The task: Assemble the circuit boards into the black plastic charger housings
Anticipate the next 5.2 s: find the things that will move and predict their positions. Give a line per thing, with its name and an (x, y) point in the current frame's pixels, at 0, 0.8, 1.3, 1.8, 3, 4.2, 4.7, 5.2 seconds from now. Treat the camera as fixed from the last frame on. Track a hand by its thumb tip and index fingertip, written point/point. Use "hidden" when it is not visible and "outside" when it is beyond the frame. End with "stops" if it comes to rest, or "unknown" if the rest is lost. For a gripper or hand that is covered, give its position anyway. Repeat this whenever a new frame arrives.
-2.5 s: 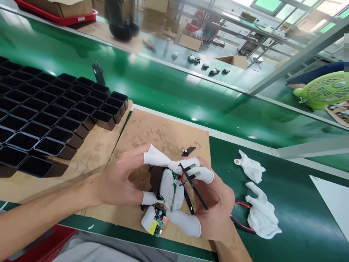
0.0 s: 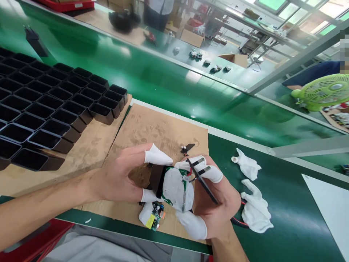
circuit board with white paste and plug cap: hidden (171, 186) (169, 185) (169, 184) (180, 188) (169, 184) (168, 183) (173, 185)

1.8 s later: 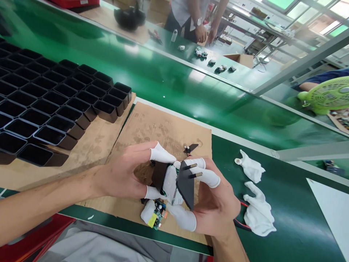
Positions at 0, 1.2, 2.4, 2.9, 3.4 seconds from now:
circuit board with white paste and plug cap: (174, 185) (186, 189) (174, 185) (174, 183) (179, 185)
right hand: (162, 202)/(186, 170) (165, 209)/(201, 169) (160, 205)/(183, 170) (161, 199)/(184, 167) (168, 200)/(193, 169)

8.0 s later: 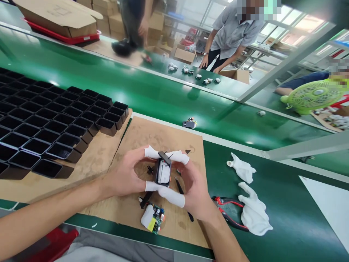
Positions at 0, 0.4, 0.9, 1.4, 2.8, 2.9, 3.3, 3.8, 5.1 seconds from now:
black plastic charger housing: (162, 172) (160, 176) (155, 177) (155, 180) (157, 173) (156, 170) (154, 163) (154, 157) (155, 168)
circuit board with white paste and plug cap: (164, 172) (165, 176) (161, 177) (166, 185) (163, 149) (159, 144) stops
circuit board with white paste and plug cap: (190, 124) (190, 124) (190, 124) (190, 124) (190, 124) (190, 124) (190, 124) (127, 91) (173, 183)
left hand: (164, 187)/(165, 163) (162, 188)/(164, 166) (160, 191)/(164, 166) (161, 196)/(165, 171) (162, 189)/(157, 158) (162, 185)/(156, 155) (166, 183)/(151, 146) (165, 173)/(151, 140) (162, 180)/(167, 154)
right hand: (157, 191)/(164, 158) (154, 193)/(165, 163) (154, 193)/(165, 164) (162, 201)/(177, 173) (165, 155)/(161, 148) (162, 152)/(159, 147) (138, 108)/(137, 100) (135, 98)/(137, 94) (162, 188)/(170, 154)

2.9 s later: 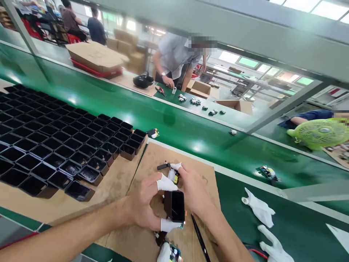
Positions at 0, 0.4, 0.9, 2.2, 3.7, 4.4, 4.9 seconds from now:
black plastic charger housing: (175, 206) (173, 198) (172, 191) (173, 203) stops
circuit board with white paste and plug cap: (154, 133) (154, 133) (150, 127) (188, 205) (187, 207) (183, 205) (183, 206)
left hand: (179, 223)/(176, 191) (183, 221)/(172, 182) (182, 209)/(171, 175) (178, 217)/(185, 190) (178, 216)/(184, 191) stops
right hand: (174, 183)/(171, 177) (151, 136)/(152, 129) (149, 126)/(151, 122) (181, 227)/(189, 192) (180, 227)/(190, 191) (179, 224)/(187, 190) (179, 225)/(187, 190)

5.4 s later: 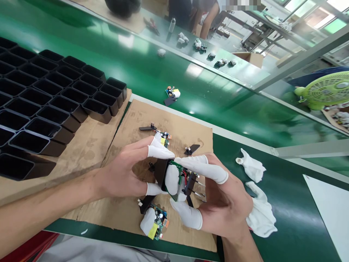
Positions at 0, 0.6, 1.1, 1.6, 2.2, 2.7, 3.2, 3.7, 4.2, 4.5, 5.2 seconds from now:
black plastic charger housing: (161, 175) (161, 176) (164, 175) (164, 174) (164, 173) (163, 172) (164, 171) (171, 175) outside hidden outside
circuit board with white paste and plug cap: (177, 180) (172, 178) (171, 177) (170, 174) (170, 175) (169, 173) (170, 170) (174, 176) outside hidden hidden
left hand: (167, 188)/(179, 161) (166, 188)/(180, 163) (167, 186)/(175, 160) (163, 182)/(172, 160) (167, 185)/(178, 159) (167, 182)/(178, 160) (163, 181)/(177, 158) (172, 192)/(174, 155) unknown
right hand: (171, 193)/(184, 160) (163, 193)/(175, 161) (172, 179)/(175, 159) (164, 182)/(166, 158) (173, 169)/(169, 159) (163, 176)/(168, 157) (159, 179)/(168, 153) (185, 183)/(187, 163) outside outside outside

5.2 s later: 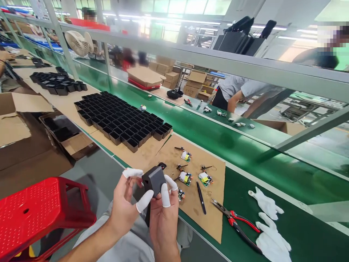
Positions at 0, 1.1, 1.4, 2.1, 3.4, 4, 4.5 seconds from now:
black plastic charger housing: (154, 181) (151, 175) (152, 170) (166, 168) (153, 174) (144, 183) (156, 161)
circuit board with white paste and plug cap: hidden hidden hidden hidden (147, 164) (139, 172) (160, 155)
thin black pry tool: (201, 198) (201, 198) (199, 195) (189, 185) (171, 186) (164, 195) (206, 199)
left hand: (152, 189)/(144, 173) (151, 181)/(145, 171) (148, 166)/(149, 168) (171, 171)/(158, 165) (155, 182)/(137, 178) (142, 187)/(127, 184) (157, 165)/(152, 163)
right hand: (164, 182)/(165, 177) (209, 195)/(208, 204) (195, 191)/(200, 193) (181, 180)/(178, 174) (165, 182)/(156, 177) (157, 187)/(148, 191) (202, 198)/(203, 192)

